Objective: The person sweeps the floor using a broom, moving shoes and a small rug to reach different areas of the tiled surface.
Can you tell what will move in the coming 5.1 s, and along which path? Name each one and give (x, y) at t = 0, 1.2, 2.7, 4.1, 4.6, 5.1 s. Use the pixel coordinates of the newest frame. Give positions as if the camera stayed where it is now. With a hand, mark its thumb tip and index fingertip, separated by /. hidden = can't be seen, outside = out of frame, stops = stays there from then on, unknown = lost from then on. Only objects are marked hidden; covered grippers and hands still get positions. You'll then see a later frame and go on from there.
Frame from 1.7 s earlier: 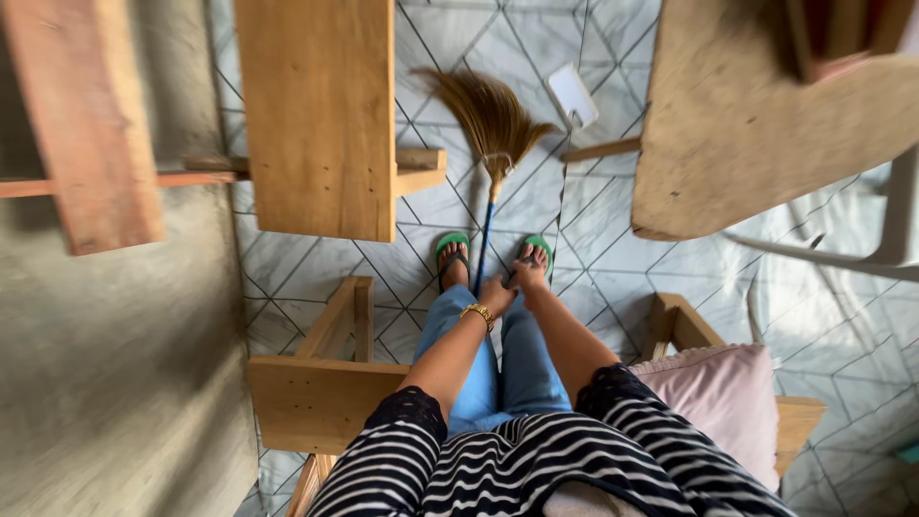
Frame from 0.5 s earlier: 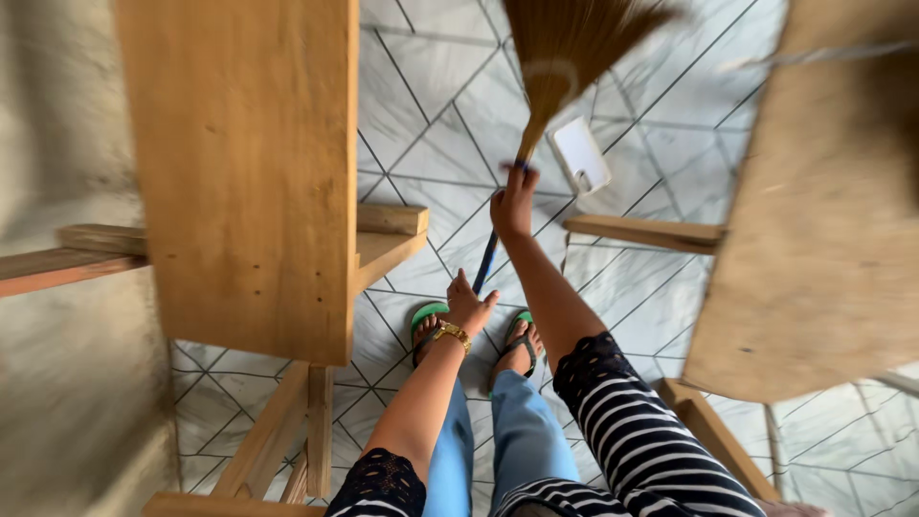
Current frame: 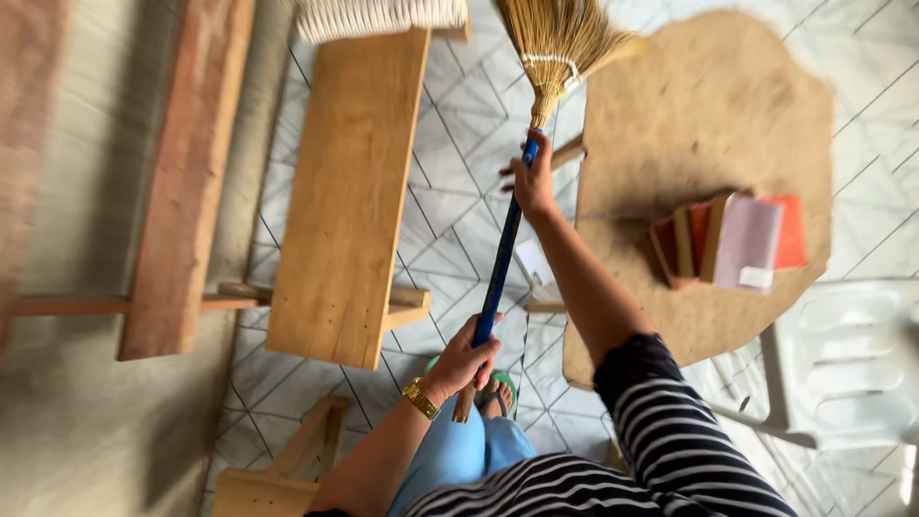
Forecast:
straw broom with blue handle: (533, 146) outside outside outside outside outside
left hand: (495, 338)/(499, 317) outside outside outside outside outside
right hand: (514, 167)/(530, 136) outside outside outside outside outside

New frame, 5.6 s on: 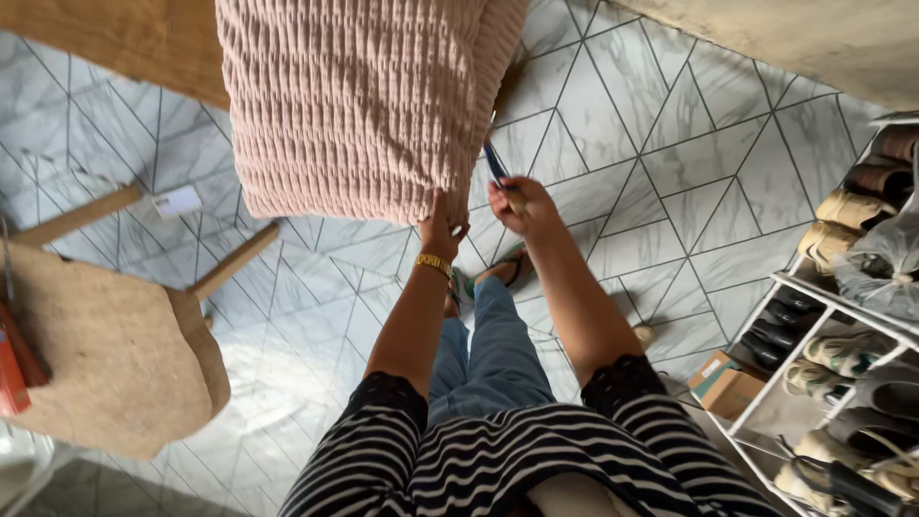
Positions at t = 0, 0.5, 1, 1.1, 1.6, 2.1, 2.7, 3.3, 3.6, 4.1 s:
straw broom with blue handle: (490, 149) (548, 179) (530, 74) (569, 72) (618, 152) (692, 185) (795, 115) (793, 294) (849, 189) (752, 327)
pink ribbed cushion: (349, 98) (361, 78) (388, 59) (387, 61) (418, 31) (418, 31) (418, 31) (418, 31) hidden hidden
left hand: (435, 196)/(435, 198) (370, 154)/(377, 134) (375, 167)/(388, 145) (376, 156)/(391, 136) (488, 245)/(471, 263) (575, 183)/(554, 170) (608, 179)/(594, 159) (696, 210)/(683, 182) (739, 222)/(737, 189) (746, 301)/(740, 301)
right hand: (504, 188)/(502, 193) (562, 228)/(559, 240) (555, 153)/(555, 153) (589, 144)/(588, 144) (609, 270)/(601, 257) (644, 257)/(637, 252) (708, 195)/(703, 188) (719, 317)/(712, 304) (759, 236)/(751, 225) (674, 306)/(672, 300)

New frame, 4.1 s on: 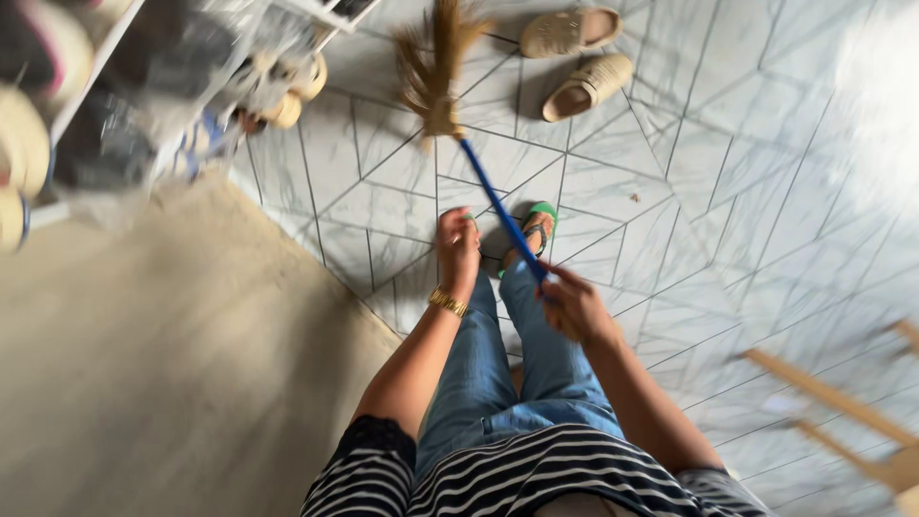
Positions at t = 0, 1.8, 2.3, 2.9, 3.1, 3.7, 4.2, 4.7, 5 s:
straw broom with blue handle: (464, 144) (474, 134) (491, 108) (616, 179) (725, 112) outside outside outside outside
pair of beige slip-on shoes: (579, 59) (569, 57) (558, 60) (648, 75) (653, 81) (616, 10) (609, 2) (627, 5) (610, 18)
left hand: (471, 216)/(474, 214) (580, 84)/(571, 62) (564, 71)/(560, 68) (630, 107)/(627, 108) (635, 124)/(636, 115) (611, 32)/(609, 34) (639, 35)/(627, 15) (639, 57)/(625, 43) (624, 58)/(616, 47)
right hand: (550, 278)/(541, 262) (593, 206)/(570, 193) (622, 122)/(621, 119) (730, 302)/(735, 297) (766, 311)/(774, 305) outside outside outside outside

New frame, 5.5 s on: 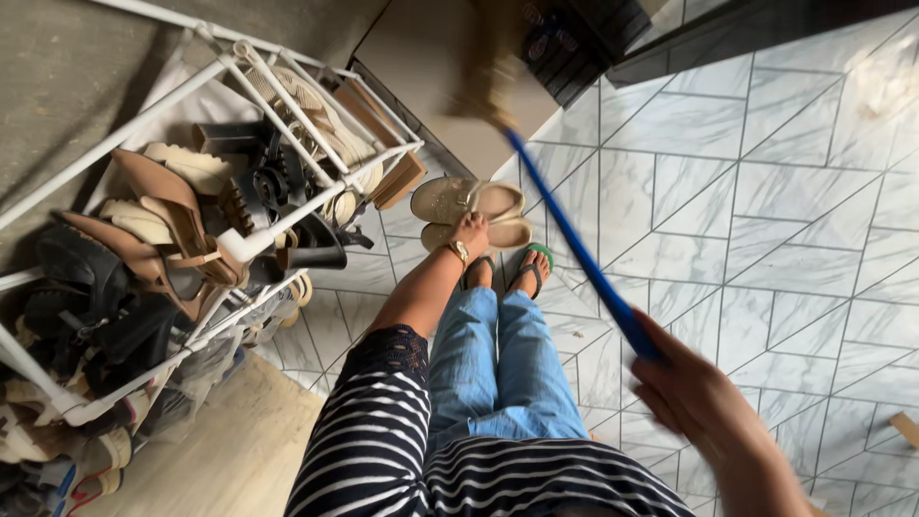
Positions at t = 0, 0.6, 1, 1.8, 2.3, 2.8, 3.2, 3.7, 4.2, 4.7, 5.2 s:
straw broom with blue handle: (513, 138) (563, 190) (449, 42) (561, 193) (557, 222) (628, 270) (522, 181) (583, 183) (508, 298) (445, 285) (395, 404)
pair of beige slip-on shoes: (471, 215) (473, 207) (462, 213) (439, 75) (412, 52) stops
red and blue four-blade toy: (543, 34) (543, 34) (543, 34) (543, 34) (543, 34) (540, 82) (471, 211) (460, 347) (392, 456) (394, 498) outside
left hand: (487, 228)/(486, 213) (482, 218)/(485, 207) (476, 218)/(476, 207) (452, 83)/(450, 76) (516, 60)/(516, 57) (539, 97)/(537, 85) (475, 211)/(473, 212) (454, 349)/(457, 345) (401, 440)/(404, 434) (414, 467)/(413, 462) outside
right hand: (643, 369)/(639, 329) (653, 304)/(642, 298) (533, 173)/(525, 158) (639, 339)/(628, 313) (659, 342)/(647, 330) (702, 364)/(702, 355) (622, 340)/(615, 319) (573, 238)/(573, 253) (528, 347)/(531, 360) (469, 339)/(469, 352) (444, 482)/(441, 479)

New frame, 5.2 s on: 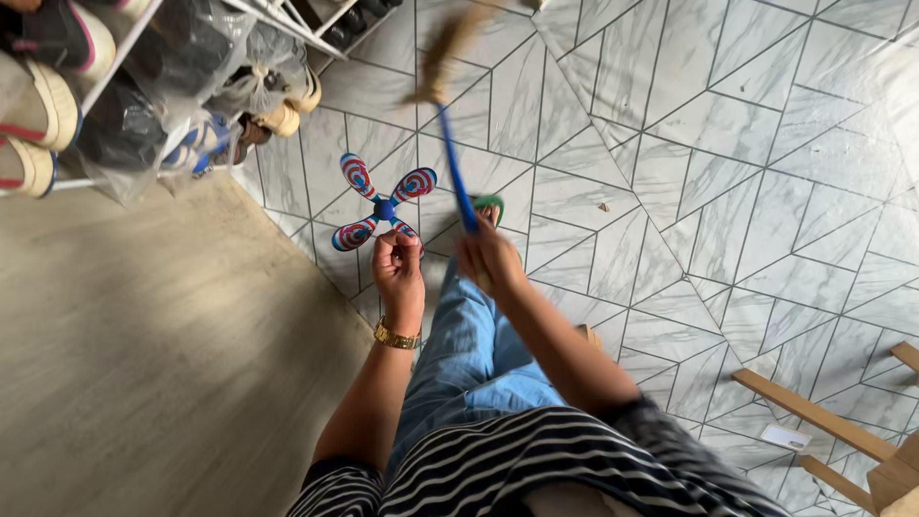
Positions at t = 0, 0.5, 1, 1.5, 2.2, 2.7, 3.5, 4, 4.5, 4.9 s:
straw broom with blue handle: (441, 112) (490, 130) (427, 192) (458, 227) (664, 286) (431, 259) (682, 163) (756, 155) (797, 126) (780, 257)
red and blue four-blade toy: (383, 208) (355, 247) (313, 252) (318, 308) (419, 327) (505, 331) (651, 243) (713, 115) (805, 134) outside
left hand: (415, 240)/(411, 245) (387, 273)/(384, 280) (340, 280)/(336, 283) (333, 335)/(340, 333) (420, 350)/(426, 355) (502, 363)/(501, 359) (630, 280)/(631, 273) (683, 161)/(690, 147) (764, 180)/(772, 167) (887, 267)/(897, 266)
right hand: (478, 238)/(474, 235) (512, 244)/(503, 244) (501, 231)/(501, 239) (493, 369)/(483, 370) (641, 346)/(644, 331) (457, 360)/(454, 351) (590, 291)/(593, 278) (737, 235)/(734, 219) (693, 251)/(688, 240) (764, 339)/(753, 322)

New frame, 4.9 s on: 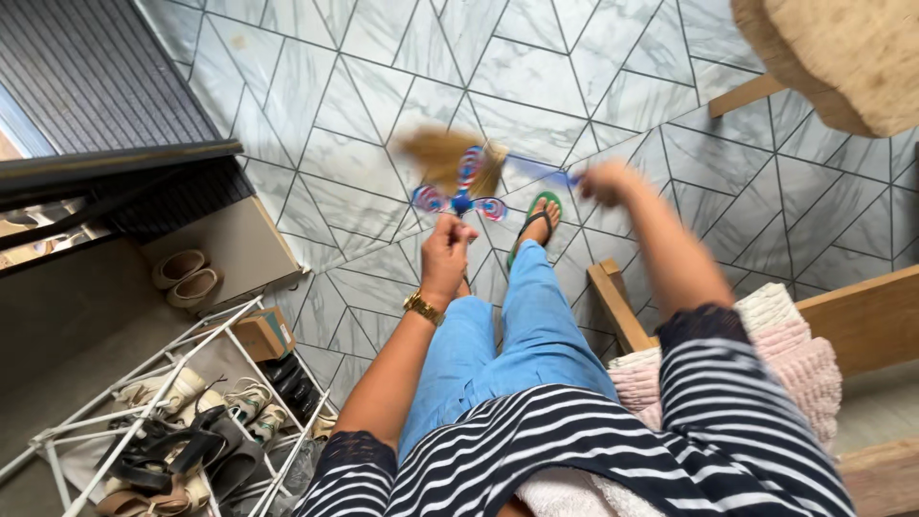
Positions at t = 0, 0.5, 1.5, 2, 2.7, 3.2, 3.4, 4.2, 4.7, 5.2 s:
straw broom with blue handle: (513, 162) (627, 28) (595, 86) (735, 293) (757, 227) (771, 298) (763, 296) (741, 290) (764, 285) (748, 228)
red and blue four-blade toy: (461, 203) (569, 152) outside outside outside outside outside hidden hidden hidden
left hand: (465, 230)/(462, 230) (563, 178)/(555, 171) (760, 58)/(768, 17) (672, 218)/(690, 193) (820, 221)/(848, 209) (846, 253)/(873, 249) (812, 231)/(833, 228) (773, 219)/(783, 220) (775, 209)/(785, 208) (713, 225)/(719, 215)
right hand: (593, 195)/(576, 196) (641, 204)/(650, 174) (573, 159)/(564, 159) (667, 297)/(680, 295) (725, 209)/(733, 210) (702, 271)/(710, 269) (699, 271)/(707, 273) (705, 274)/(721, 285) (646, 272)/(666, 280) (633, 236)/(653, 239)

